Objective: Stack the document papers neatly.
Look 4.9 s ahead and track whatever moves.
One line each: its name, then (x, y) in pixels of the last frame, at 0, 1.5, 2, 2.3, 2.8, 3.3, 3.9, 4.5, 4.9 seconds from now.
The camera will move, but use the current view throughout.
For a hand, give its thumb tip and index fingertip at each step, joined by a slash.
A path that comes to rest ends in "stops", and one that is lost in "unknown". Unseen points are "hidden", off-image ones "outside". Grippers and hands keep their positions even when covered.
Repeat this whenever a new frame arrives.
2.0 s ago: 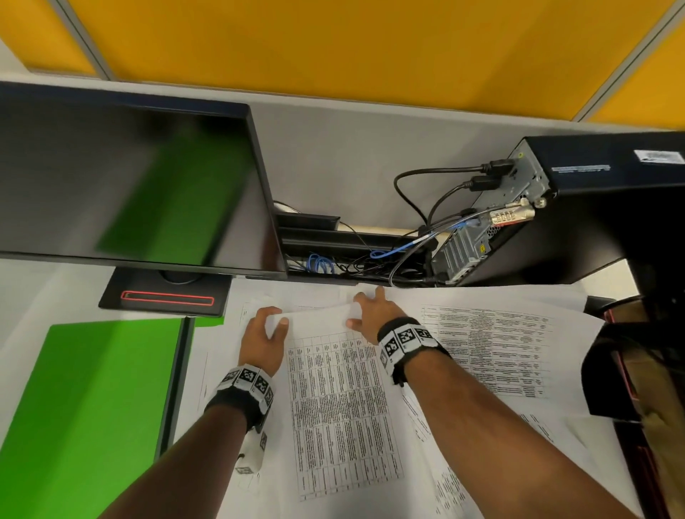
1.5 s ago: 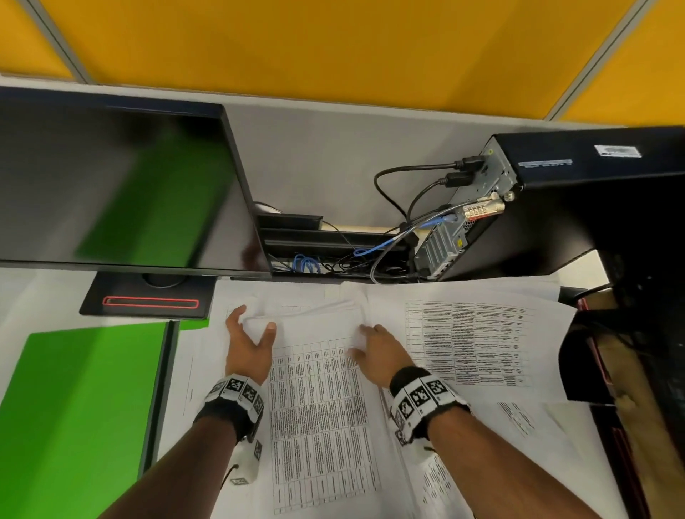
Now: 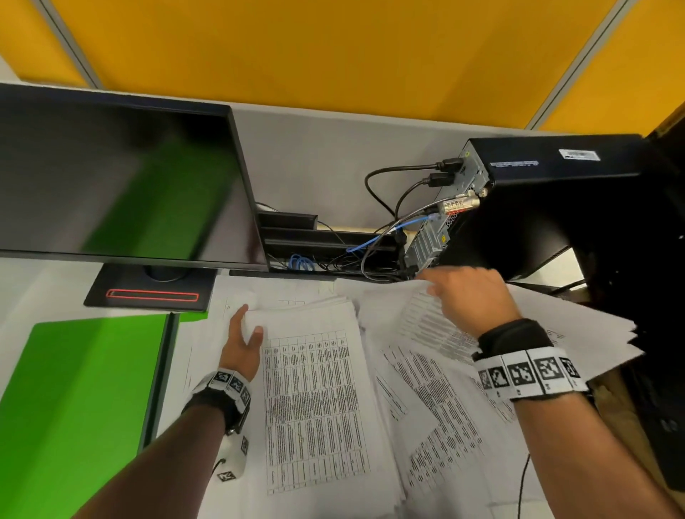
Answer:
bundle of sheets with printed tables: (514, 334) (308, 395) (306, 399) (307, 395) hidden hidden hidden hidden hidden
bundle of sheets with printed tables: (444, 412) (444, 412) (444, 412) (444, 412) (426, 390) (430, 395) (435, 384) (447, 390) (448, 394)
left hand: (259, 326)/(247, 306) (260, 304)/(259, 290) (261, 310)/(253, 294) (261, 316)/(247, 301) (262, 322)/(240, 315) stops
right hand: (441, 286)/(417, 279) (347, 311)/(354, 286) (341, 326)/(349, 294) (319, 319)/(341, 286) (410, 347)/(438, 335) (425, 366)/(427, 335) (432, 355)/(444, 331) (466, 347)/(486, 337) (455, 362)/(487, 343)

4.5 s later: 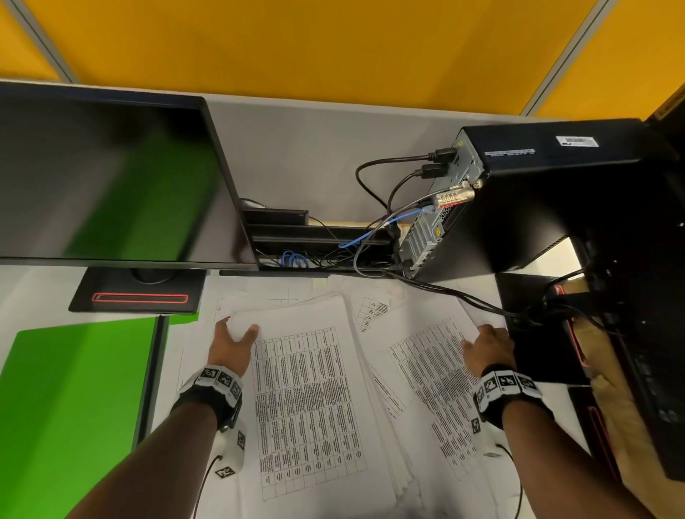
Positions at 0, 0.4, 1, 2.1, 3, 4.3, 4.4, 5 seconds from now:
thick stack of printed papers: (305, 402) (305, 403) (306, 403) (305, 403) (305, 404) (308, 403) (305, 402) (260, 432)
bundle of sheets with printed tables: (444, 387) (446, 391) (444, 395) (445, 392) (442, 392) (443, 321) (427, 304) (327, 393)
left hand: (256, 325)/(233, 318) (256, 326)/(232, 318) (256, 325)/(233, 318) (256, 326)/(234, 319) (256, 326)/(233, 318) (255, 325)/(233, 318) (252, 323)/(232, 316) (229, 320)/(232, 316)
right hand: (463, 341)/(483, 330) (452, 357)/(484, 336) (447, 363)/(471, 339) (462, 354)/(483, 346) (448, 359)/(492, 346) (456, 302)/(462, 279) (446, 283)/(454, 247) (355, 348)/(361, 330)

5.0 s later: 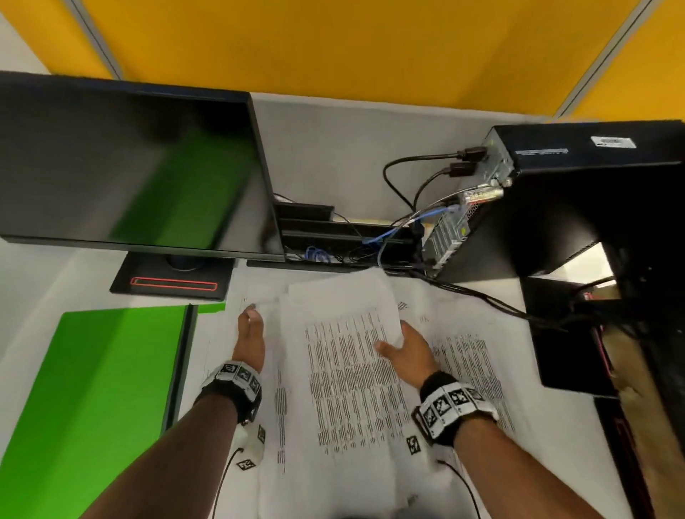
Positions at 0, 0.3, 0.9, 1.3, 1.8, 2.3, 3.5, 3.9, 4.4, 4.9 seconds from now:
thick stack of printed papers: (280, 417) (285, 419) (336, 381) (334, 385) (333, 387) (334, 391) (333, 392) (314, 390) (310, 390) (308, 390)
bundle of sheets with printed tables: (351, 378) (345, 379) (336, 377) (334, 381) (333, 384) (334, 388) hidden hidden hidden hidden
printed sheet marked HR: (466, 375) (466, 375) (466, 375) (466, 375) (466, 375) (466, 375) (453, 393) (451, 394) (449, 395) (444, 374)
left hand: (256, 308)/(257, 305) (262, 305)/(250, 290) (271, 290)/(265, 276) (279, 287)/(277, 279) (278, 293)/(274, 300) (282, 292)/(283, 304) (293, 344)/(273, 332) (266, 351)/(242, 341) (259, 355)/(236, 348) (260, 355)/(237, 347)
right hand: (375, 342)/(382, 325) (377, 326)/(398, 297) (364, 310)/(382, 285) (354, 298)/(361, 281) (340, 302)/(352, 278) (339, 311)/(343, 287) (464, 365)/(505, 352) (462, 372)/(499, 355) (461, 371)/(481, 347) (453, 340)/(458, 323)

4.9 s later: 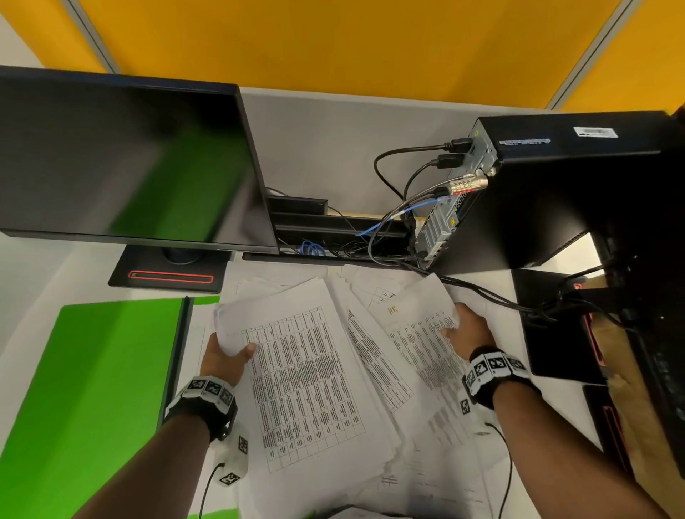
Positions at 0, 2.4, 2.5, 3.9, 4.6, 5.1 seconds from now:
thick stack of printed papers: (303, 380) hidden (261, 451) (304, 393) stops
printed sheet marked HR: (437, 364) (288, 331) (286, 339) (303, 391) stops
bundle of sheets with printed tables: (377, 358) (377, 358) (377, 358) (419, 355) (393, 356) (401, 358)
right hand: (445, 330)/(450, 314) (296, 286)/(291, 264) (291, 294)/(289, 275) (364, 333)/(381, 311) (411, 328)/(411, 307) (412, 333)/(430, 310)

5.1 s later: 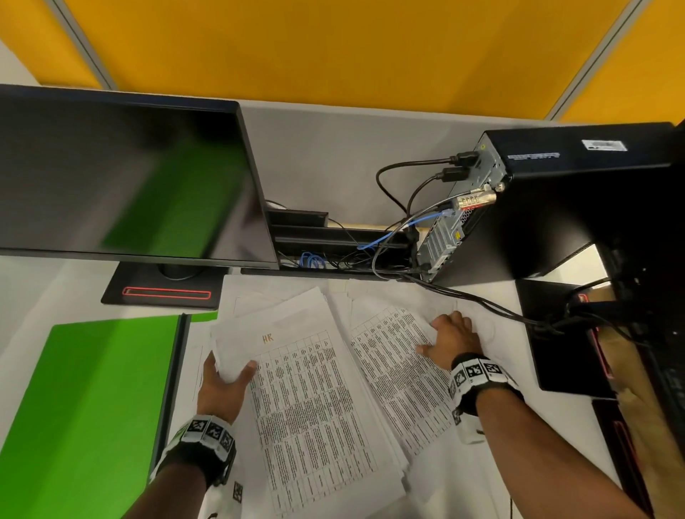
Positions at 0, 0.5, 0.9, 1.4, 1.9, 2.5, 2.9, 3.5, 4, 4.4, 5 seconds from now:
thick stack of printed papers: (307, 415) (307, 419) (308, 417) (307, 418) (307, 413) (308, 418) (311, 428) (258, 436) (306, 409) (300, 407) (306, 411)
bundle of sheets with printed tables: (407, 377) (410, 365) (412, 365) (412, 373) (408, 378) (444, 336) (394, 282) (311, 382) (291, 404) (283, 399) hidden
left hand: (255, 364)/(223, 351) (232, 351)/(217, 348) (231, 347)/(216, 345) (233, 346)/(213, 346) (235, 345)/(216, 344) (238, 350)/(217, 345) (234, 349)/(214, 346) (228, 350)/(209, 345) (232, 337)/(206, 322) (236, 324)/(222, 309) (244, 338)/(216, 322)
right hand: (417, 348)/(434, 323) (427, 321)/(429, 311) (416, 341)/(428, 298) (427, 349)/(439, 318) (424, 357)/(444, 326) (469, 303)/(460, 294) (446, 270)/(441, 243) (346, 364)/(356, 325) (336, 357)/(348, 341) (314, 311)/(321, 281) (304, 323)/(315, 293)

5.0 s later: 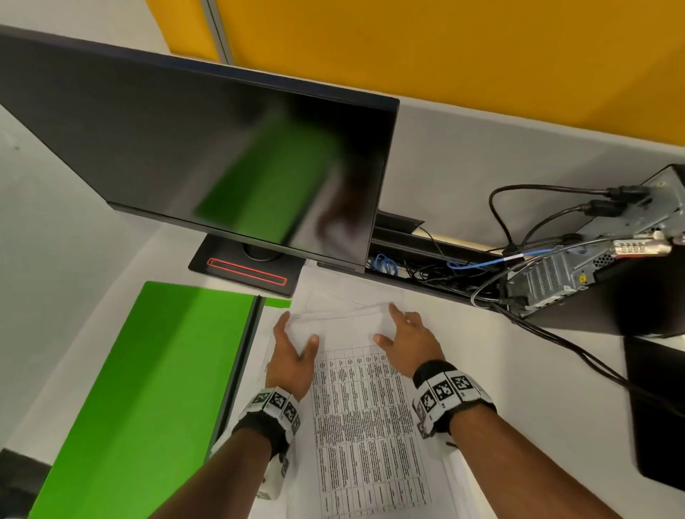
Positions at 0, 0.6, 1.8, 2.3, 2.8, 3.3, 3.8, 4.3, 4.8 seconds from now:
thick stack of printed papers: (366, 426) (363, 430) (379, 454) (394, 456) (444, 448) (486, 426) (486, 423) (488, 422) (491, 422)
loose sheets with printed table: hidden (268, 389) (268, 389) (268, 389) (268, 389) (340, 408) (354, 411) (354, 412) (362, 424)
left hand: (315, 335)/(291, 312) (327, 371)/(314, 353) (342, 402)/(328, 375) (372, 449)/(351, 400) (383, 407)/(374, 381) (320, 394)/(275, 360) (336, 400)/(286, 375) (308, 381)/(298, 374) (337, 393)/(308, 396)
right hand: (376, 333)/(391, 303) (393, 368)/(412, 347) (453, 406)/(439, 415) (444, 416)/(435, 406) (487, 436)/(495, 403) (533, 425)/(543, 402) (530, 420)/(547, 404) (534, 422)/(545, 401) (539, 421)/(551, 404)

